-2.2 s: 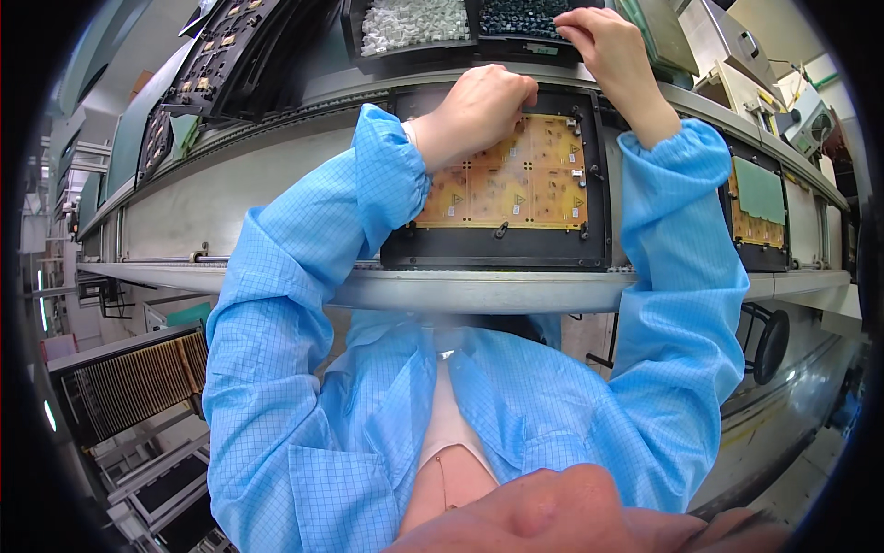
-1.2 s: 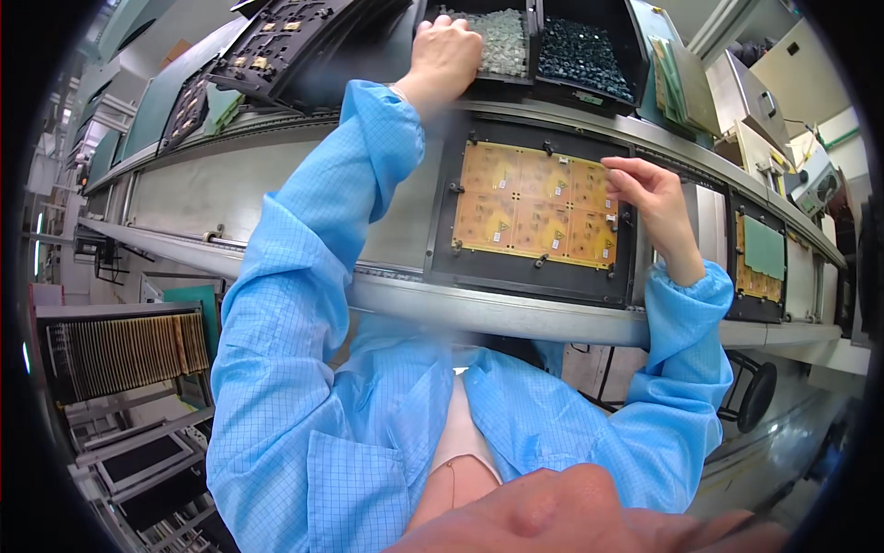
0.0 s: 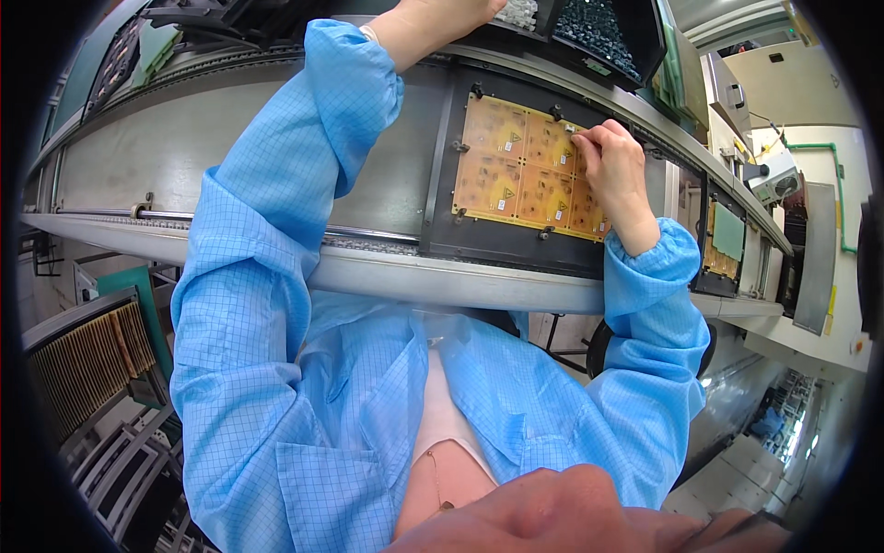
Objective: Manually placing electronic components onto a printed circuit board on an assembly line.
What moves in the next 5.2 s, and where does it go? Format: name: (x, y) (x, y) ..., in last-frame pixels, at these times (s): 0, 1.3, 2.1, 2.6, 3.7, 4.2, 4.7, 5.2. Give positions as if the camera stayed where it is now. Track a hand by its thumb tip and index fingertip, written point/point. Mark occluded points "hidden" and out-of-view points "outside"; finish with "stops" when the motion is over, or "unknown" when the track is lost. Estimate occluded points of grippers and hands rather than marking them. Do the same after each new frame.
small black capacitor: (573, 137) hidden (606, 140) stops
small black capacitor: hidden hidden (600, 36) (611, 124) (614, 126) (619, 135) (620, 151) (620, 168)
left hand: outside (502, 116)/(508, 112) (560, 141)/(558, 137) (560, 151)/(560, 146) (569, 154)/(562, 148) (570, 153)/(565, 148) (575, 152)/(571, 145) (562, 154)/(562, 147)
right hand: (580, 135)/(583, 134) (604, 137)/(612, 141) (611, 48)/(607, 39) (620, 135)/(612, 124) (623, 135)/(617, 123) (628, 144)/(622, 132) unknown

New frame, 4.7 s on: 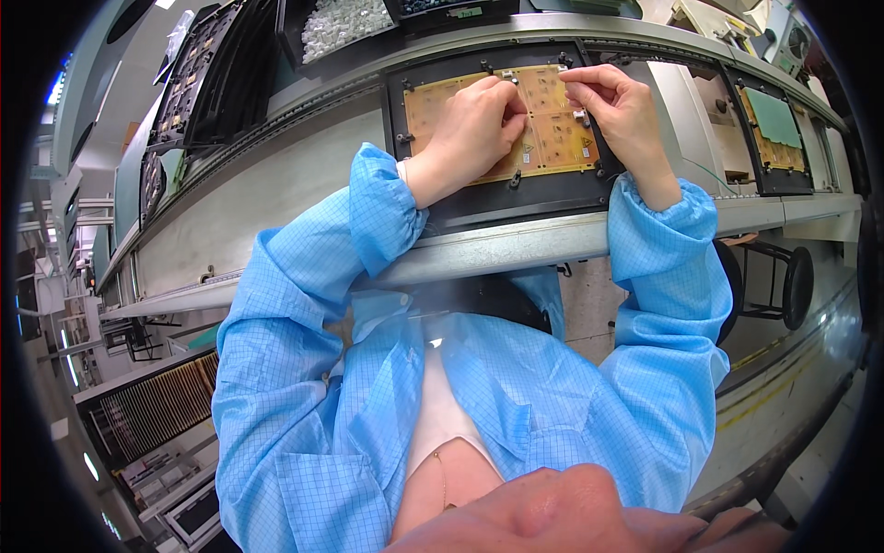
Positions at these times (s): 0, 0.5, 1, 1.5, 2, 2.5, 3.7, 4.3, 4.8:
small black capacitor: (544, 93) (532, 114) (517, 140) (506, 144) (489, 148) (487, 151) (495, 152) (415, 165) (415, 165)
left hand: (520, 117)/(514, 112) (504, 124)/(502, 118) (333, 54)/(333, 53) (324, 59)/(321, 55) (322, 60)/(325, 55) (333, 60)/(333, 54) (414, 138)/(415, 130) (465, 201)/(468, 197) (352, 218)/(360, 210)

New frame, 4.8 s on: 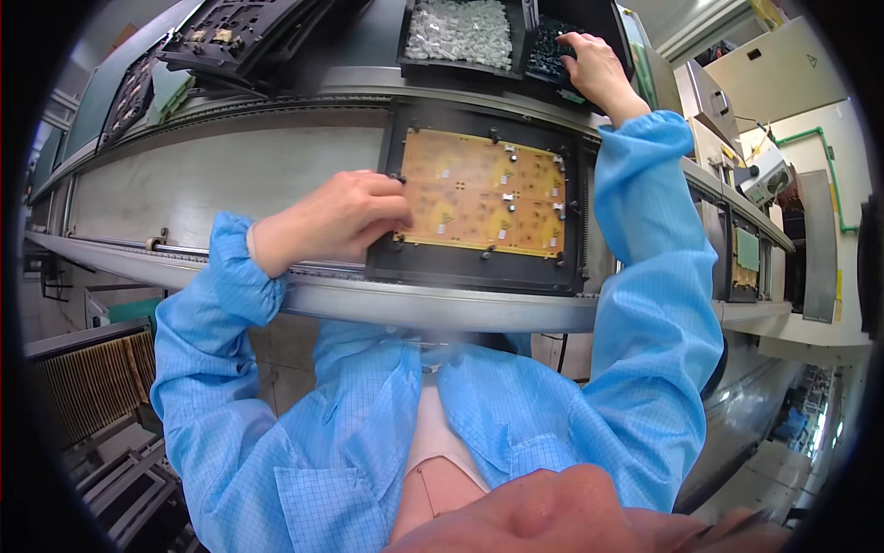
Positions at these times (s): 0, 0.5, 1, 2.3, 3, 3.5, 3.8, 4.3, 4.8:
small white connector: hidden (447, 137) (463, 115) (457, 127) (460, 138) stops
small black capacitor: hidden hidden (576, 66) (548, 130) (517, 138) (498, 141) (468, 148) (471, 149) (481, 149)
small white connector: hidden hidden hidden hidden hidden hidden (463, 113) (471, 114) (458, 152)
left hand: (395, 227)/(408, 223) (437, 141)/(444, 139) (442, 115)/(447, 108) (445, 124)/(439, 120) (437, 33)/(437, 29) (490, 63)/(489, 58) (455, 114)/(448, 105) (462, 117)/(457, 113) (455, 153)/(458, 152)
right hand: (566, 53)/(563, 38) (570, 47)/(577, 46) (569, 62)/(577, 60) (543, 126)/(544, 123) (533, 144)/(522, 137) (517, 147)/(506, 140) (501, 149)/(497, 141) (504, 151)/(500, 144) (563, 67)/(568, 61)

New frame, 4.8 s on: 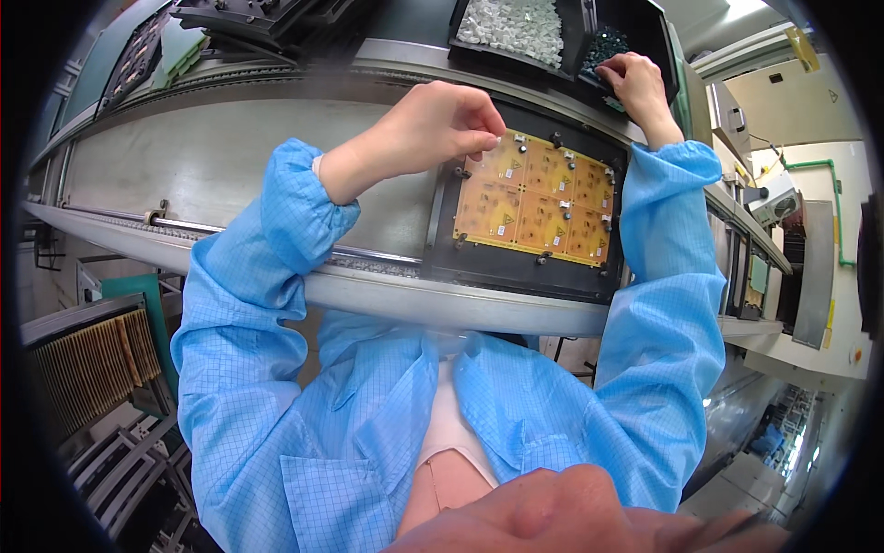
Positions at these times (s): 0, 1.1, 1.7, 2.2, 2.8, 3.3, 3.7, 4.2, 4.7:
small white connector: (499, 140) hidden (523, 150) (521, 167) (530, 165) (527, 167) hidden hidden hidden
small black capacitor: hidden (588, 157) (553, 196) (545, 202) (541, 198) (523, 176) stops
left hand: (496, 140)/(497, 140) (513, 171)/(511, 163) (514, 151)/(514, 144) (515, 163)/(517, 155) (522, 166)/(526, 158) (517, 163)/(517, 158) (516, 164)/(515, 157) (511, 156)/(509, 157) (510, 157)/(506, 154)
right hand: (605, 65)/(610, 60) (592, 151)/(587, 154) (562, 198)/(554, 189) (557, 206)/(557, 201) (550, 202)/(557, 194) (585, 190)/(589, 180) (609, 196)/(610, 192) (628, 199)/(628, 197) (648, 189)/(646, 187)

